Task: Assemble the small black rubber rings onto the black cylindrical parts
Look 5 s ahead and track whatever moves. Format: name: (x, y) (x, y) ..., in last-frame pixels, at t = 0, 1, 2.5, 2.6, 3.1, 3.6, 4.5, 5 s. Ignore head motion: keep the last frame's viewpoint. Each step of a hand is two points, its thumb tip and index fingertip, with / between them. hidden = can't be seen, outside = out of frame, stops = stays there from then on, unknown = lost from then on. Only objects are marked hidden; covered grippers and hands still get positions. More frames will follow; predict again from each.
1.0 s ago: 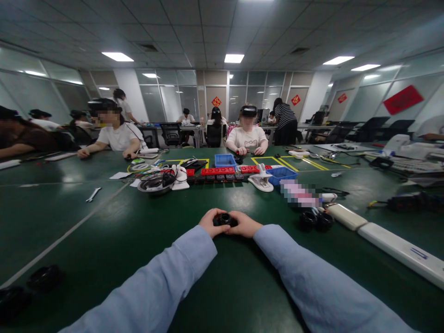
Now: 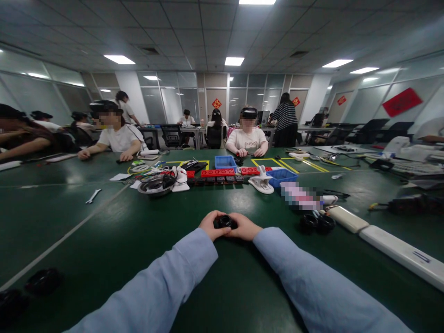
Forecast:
small black ring: (224, 220) (221, 216) (225, 220) (225, 220) (227, 220) (237, 208) (236, 215) (234, 217)
black cylindrical part: (225, 225) (222, 222) (221, 227) (221, 227) (221, 227) (222, 224) (215, 218) (216, 240)
left hand: (229, 230)/(225, 217) (227, 223)/(222, 213) (229, 237)/(223, 220) (228, 236)/(222, 221) (226, 235)/(222, 223) (228, 234)/(222, 223) (221, 223)/(215, 214) (221, 251)/(216, 239)
right hand: (225, 235)/(222, 224) (222, 227)/(226, 218) (222, 223)/(226, 213) (221, 224)/(226, 214) (220, 230)/(225, 216) (230, 211)/(233, 205) (233, 223)/(236, 208) (233, 249)/(236, 230)

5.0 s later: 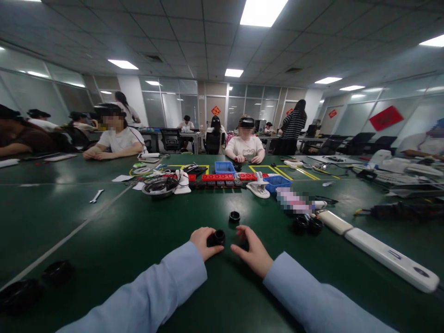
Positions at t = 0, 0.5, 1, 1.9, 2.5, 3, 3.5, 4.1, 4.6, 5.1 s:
small black ring: (234, 218) (234, 218) (234, 218) (234, 218) (256, 254) (346, 232) (324, 235) (319, 236) (315, 237) (315, 237)
black cylindrical part: (217, 239) (240, 274) (319, 247) (313, 241) stops
left hand: (222, 248)/(217, 238) (239, 301)/(235, 267) (236, 289)/(235, 256) (235, 288)/(235, 257) (234, 288)/(235, 256) (234, 285)/(235, 257) (233, 285)/(235, 257) (233, 286)/(235, 257) (210, 293)/(212, 251) (31, 305)/outside
right hand: (233, 245)/(236, 229) (240, 282)/(242, 271) (310, 246)/(316, 245) (243, 242)/(245, 223) (256, 264)/(249, 246) (330, 230)/(341, 223) (318, 234)/(329, 234) (301, 244)/(304, 238) (215, 231)/(218, 233) (214, 232)/(217, 234)

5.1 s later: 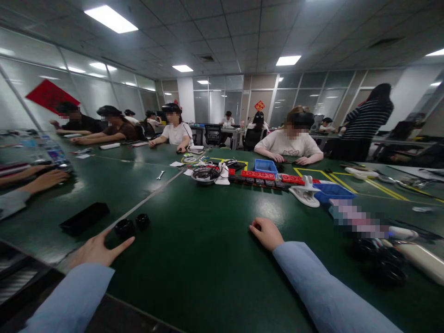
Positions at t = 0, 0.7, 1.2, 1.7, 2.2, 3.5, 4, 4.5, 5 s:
black cylindrical part with ring: (125, 228) (171, 260) (247, 219) (253, 219) (255, 219) (265, 221) stops
left hand: (131, 236)/(113, 231) (179, 267)/(171, 254) (253, 231)/(246, 220) (253, 225)/(253, 209) (259, 224)/(255, 214) (268, 227)/(264, 217) stops
right hand: (251, 226)/(254, 229) (251, 228)/(253, 230) (264, 220)/(265, 225) (259, 226)/(258, 213) (255, 230)/(259, 223) (266, 233)/(267, 223) (263, 231)/(263, 215) (268, 235)/(262, 222) (267, 234)/(263, 222)

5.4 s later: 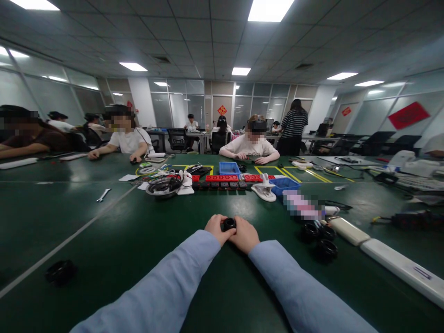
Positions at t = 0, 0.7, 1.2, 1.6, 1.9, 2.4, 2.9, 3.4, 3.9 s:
right hand: (229, 233)/(232, 225) (232, 241)/(225, 228) (229, 241)/(231, 228) (225, 238)/(227, 222) (233, 243)/(224, 225) (234, 243)/(229, 230) (224, 237)/(230, 223) (231, 239)/(226, 228) (229, 238)/(229, 228)

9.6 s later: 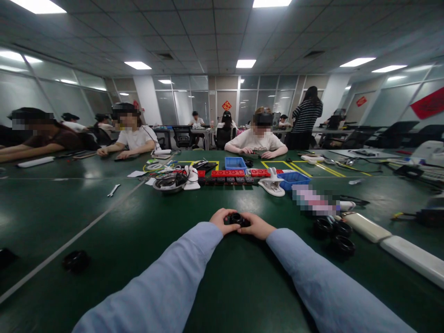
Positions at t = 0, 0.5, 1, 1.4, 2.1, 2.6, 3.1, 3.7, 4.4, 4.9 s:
black cylindrical part with ring: (236, 219) (234, 216) (235, 221) (235, 221) (235, 217) (234, 238) (234, 242) (233, 234) (235, 239) (233, 233)
left hand: (237, 227)/(236, 213) (239, 222)/(234, 212) (238, 229)/(236, 216) (238, 229)/(236, 216) (241, 224)/(234, 215) (237, 249)/(235, 232) (237, 254)/(235, 236) (237, 243)/(232, 228) (237, 249)/(236, 231) (239, 246)/(232, 231)
right hand: (238, 232)/(233, 222) (234, 225)/(240, 219) (236, 234)/(232, 221) (237, 234)/(232, 222) (235, 224)/(238, 218) (238, 255)/(230, 239) (238, 259)/(233, 244) (232, 249)/(234, 229) (238, 253)/(232, 238) (234, 250)/(239, 240)

